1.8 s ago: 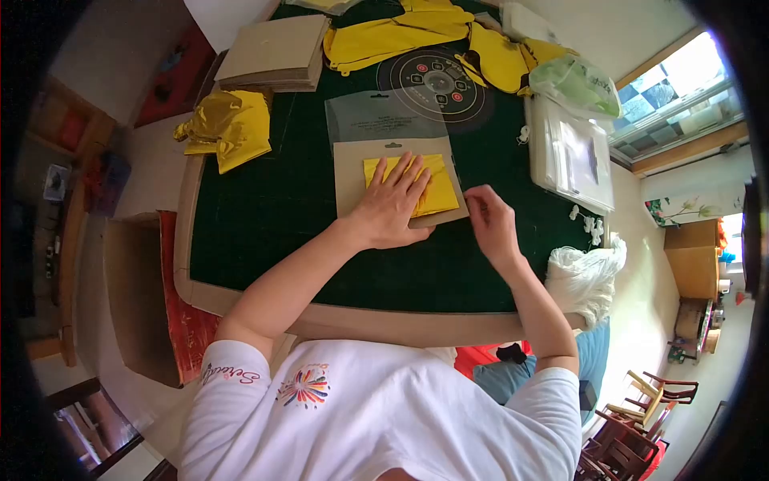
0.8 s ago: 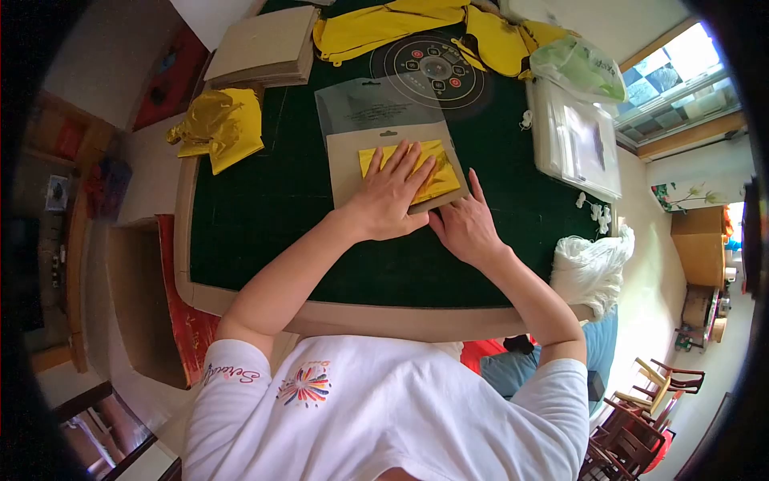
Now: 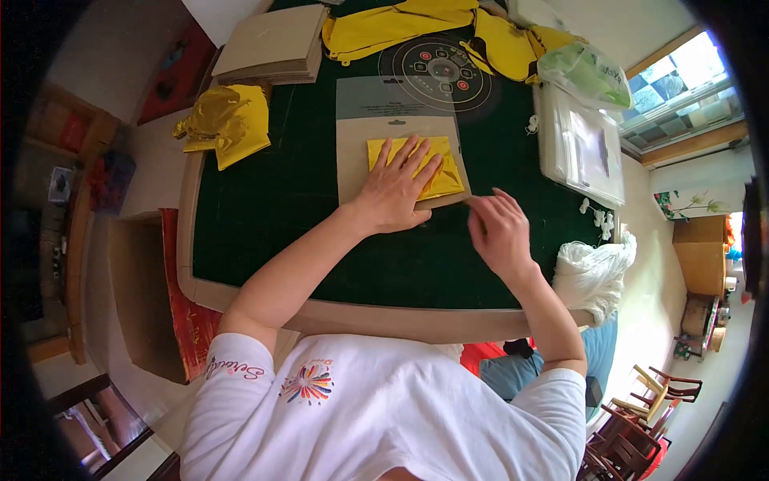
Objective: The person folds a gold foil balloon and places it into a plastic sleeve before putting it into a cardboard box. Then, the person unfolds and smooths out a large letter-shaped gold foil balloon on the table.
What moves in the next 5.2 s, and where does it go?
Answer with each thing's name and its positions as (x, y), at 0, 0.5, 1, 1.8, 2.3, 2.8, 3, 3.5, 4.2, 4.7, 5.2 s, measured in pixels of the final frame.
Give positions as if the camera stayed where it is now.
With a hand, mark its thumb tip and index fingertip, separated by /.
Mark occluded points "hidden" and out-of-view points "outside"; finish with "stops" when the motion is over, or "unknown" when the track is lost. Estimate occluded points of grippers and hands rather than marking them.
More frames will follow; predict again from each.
folded gold foil balloon: (415, 167) (413, 173) (402, 170) (404, 162) (395, 158) (396, 149) (396, 144) (397, 151) (389, 148) (385, 150) (396, 143)
brown cardboard backing card: (401, 162) (397, 165) (394, 165) (394, 157) (385, 151) (383, 142) (376, 147) (381, 149) (369, 148) (366, 150) (382, 139)
clear plastic sleeve with printed warning: (398, 126) (395, 127) (388, 126) (388, 123) (382, 129) (381, 126) (370, 130) (374, 129) (363, 130) (362, 130) (386, 123)
left hand: (424, 212)/(440, 153) (377, 212)/(374, 154) (336, 171)/(326, 159) (359, 169)/(368, 173) (307, 151)/(360, 132) (344, 156)/(369, 148) (345, 169)/(344, 160) (387, 204)/(390, 192) (405, 181)/(405, 158) (412, 192)/(404, 178) (414, 192)/(409, 189)
right hand: (474, 216)/(469, 202) (437, 208)/(427, 187) (398, 220)/(385, 181) (408, 205)/(387, 171) (412, 194)/(382, 166) (409, 188)/(381, 160) (412, 185)/(383, 154) (412, 152)/(404, 125) (450, 154)/(458, 155) (447, 148)/(456, 148) (448, 164)/(454, 165)

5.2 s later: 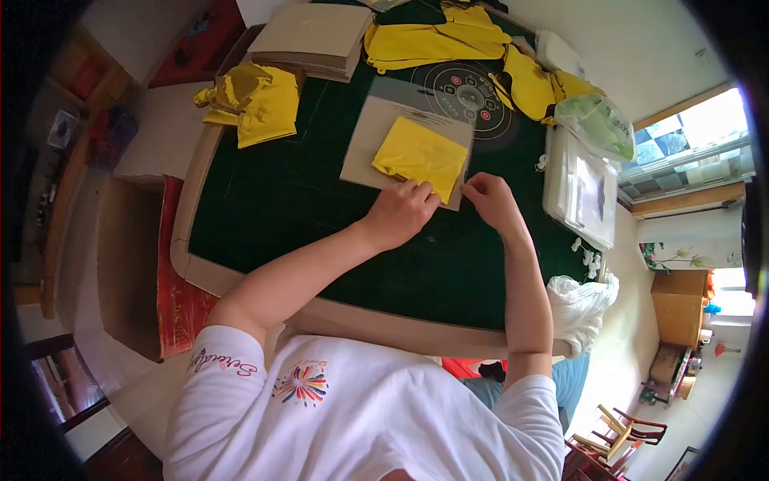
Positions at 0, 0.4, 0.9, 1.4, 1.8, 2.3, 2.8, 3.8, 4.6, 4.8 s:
folded gold foil balloon: (421, 158) (431, 157) (427, 153) (429, 152) (428, 152) (428, 152) (430, 146) (433, 142) (436, 152) (436, 149)
brown cardboard backing card: (407, 152) (418, 150) (417, 150) (422, 150) (419, 148) (418, 149) (422, 145) (425, 132) (426, 145) (425, 146)
clear plastic sleeve with printed warning: (411, 137) (421, 137) (422, 137) (426, 136) (421, 134) (421, 135) (423, 134) (425, 135) (426, 147) (424, 148)
left hand: (428, 207)/(425, 203) (389, 208)/(392, 190) (389, 209)/(394, 191) (375, 159)/(372, 142) (387, 180)/(390, 163) (428, 200)/(438, 180) (428, 182)/(447, 164) (431, 170)/(449, 155) (425, 245)/(435, 214) unknown
right hand: (463, 187)/(467, 189) (451, 207)/(450, 191) (468, 194)/(458, 176) (443, 181)/(435, 158) (407, 152)/(404, 131) (479, 185)/(477, 187) (480, 189)/(478, 193) (447, 195)/(445, 189) (457, 211)/(456, 190) (454, 207)/(451, 184)

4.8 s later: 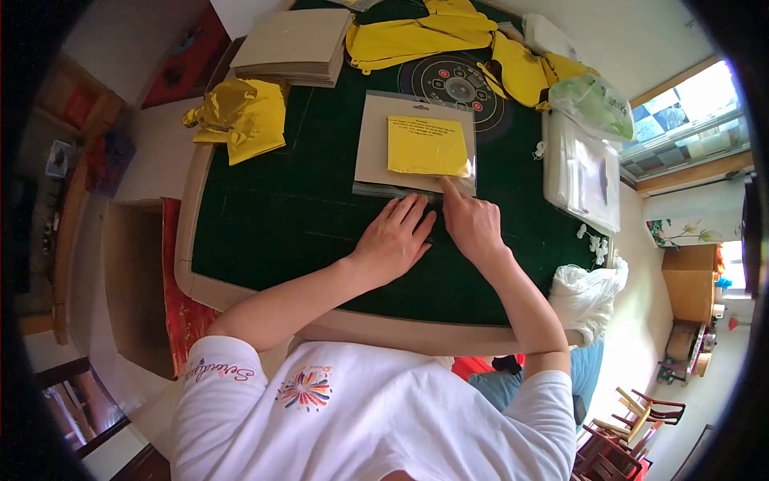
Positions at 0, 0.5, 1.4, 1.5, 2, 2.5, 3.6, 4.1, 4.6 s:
folded gold foil balloon: (428, 147) (426, 150) (424, 150) (424, 149) (425, 151) (427, 150) (405, 142) (416, 173) (416, 173)
brown cardboard backing card: (416, 144) (416, 147) (417, 147) (418, 146) (419, 149) (418, 149) (394, 142) (408, 168) (408, 168)
clear plastic sleeve with printed warning: (416, 147) (416, 149) (417, 150) (418, 148) (419, 151) (418, 151) (395, 147) (408, 175) (408, 175)
right hand: (451, 204)/(446, 180) (432, 205)/(418, 183) unknown

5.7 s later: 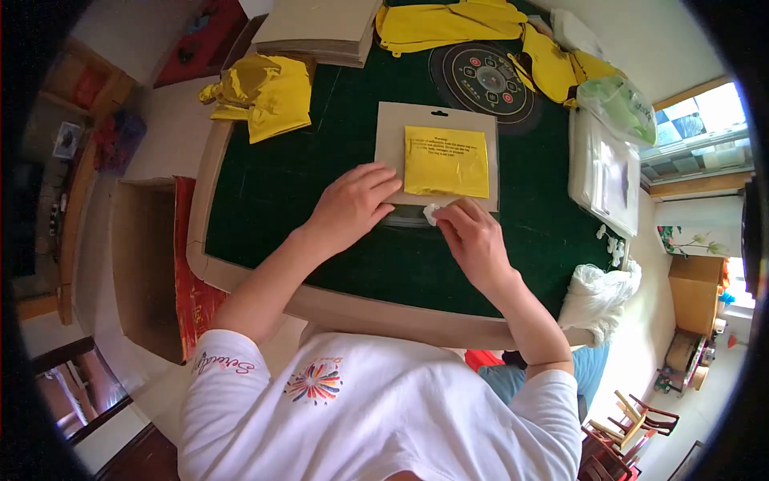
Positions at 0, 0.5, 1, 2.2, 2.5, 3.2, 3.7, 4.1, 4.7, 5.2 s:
small white ribbon bundle: (431, 214) (419, 214) (422, 223) (435, 243) (433, 243) (421, 232) (410, 219) hidden hidden hidden
left hand: (388, 202)/(395, 180) (394, 204)/(399, 186) (394, 205)/(398, 187) (397, 206)/(393, 194) (397, 206)/(391, 197) (393, 201)/(403, 185) (398, 199)/(401, 187) (398, 204)/(405, 187) (403, 195)/(402, 185) (400, 201)/(396, 187)
right hand: (444, 222)/(441, 216) (430, 220)/(430, 215) (430, 227)/(432, 220) (444, 237)/(445, 232) (440, 238)/(441, 232) (428, 227)/(430, 220) (429, 240)/(424, 221) (412, 230)/(412, 190) (440, 140)/(434, 124) (445, 142)/(437, 131)

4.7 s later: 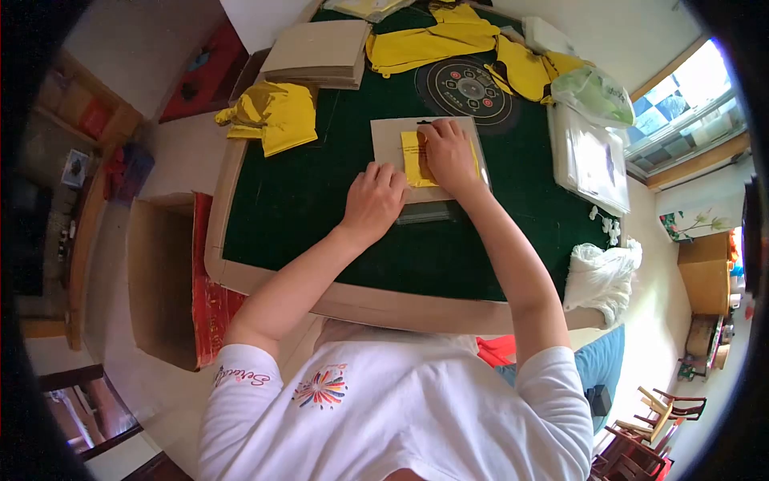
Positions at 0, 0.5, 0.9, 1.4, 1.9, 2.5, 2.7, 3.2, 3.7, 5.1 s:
left hand: (402, 191)/(399, 182) (399, 197)/(395, 183) (439, 180)/(446, 152) (434, 178)/(438, 153) (433, 180)/(435, 153) (435, 196)/(440, 156) unknown
right hand: (430, 143)/(422, 129) (433, 144)/(425, 135) (478, 217)/(466, 201) (474, 227)/(458, 199) (462, 226)/(446, 194) (470, 206)/(474, 172) (472, 203)/(475, 169) (471, 209)/(457, 168) (475, 208)/(461, 166) (440, 159)/(437, 137)

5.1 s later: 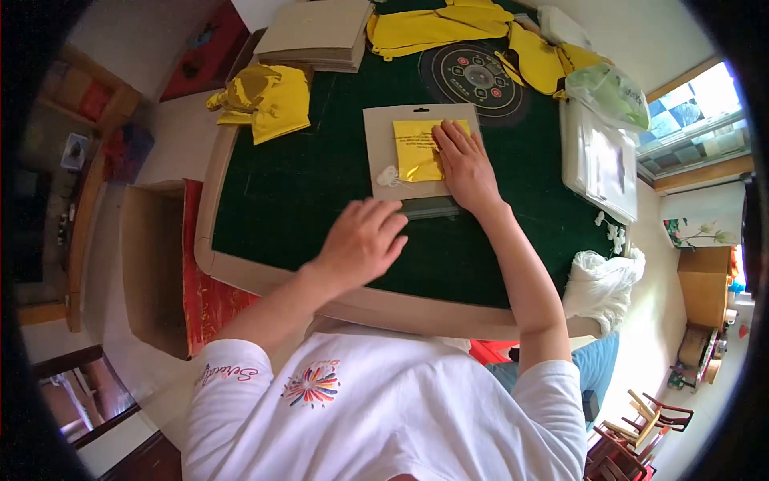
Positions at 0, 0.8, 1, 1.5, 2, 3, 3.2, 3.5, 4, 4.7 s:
thin translucent straw: hidden hidden hidden hidden hidden hidden (595, 100) (502, 169) (475, 218) (473, 224)
left hand: (399, 242)/(399, 218) (424, 236)/(414, 191) (422, 241)/(412, 195) (425, 157)/(427, 127) (437, 171)/(436, 135) (435, 173)/(434, 135) (450, 180)/(457, 149) (448, 190)/(458, 172) (448, 198)/(461, 172) (452, 189)/(465, 168)
right hand: (441, 153)/(439, 128) (441, 152)/(439, 129) (442, 151)/(440, 127) (442, 153)/(439, 127) (456, 151)/(458, 124) (593, 102)/(593, 98) (597, 109)/(594, 99) (511, 198)/(503, 178) (494, 240)/(492, 233) (475, 254)/(476, 253)

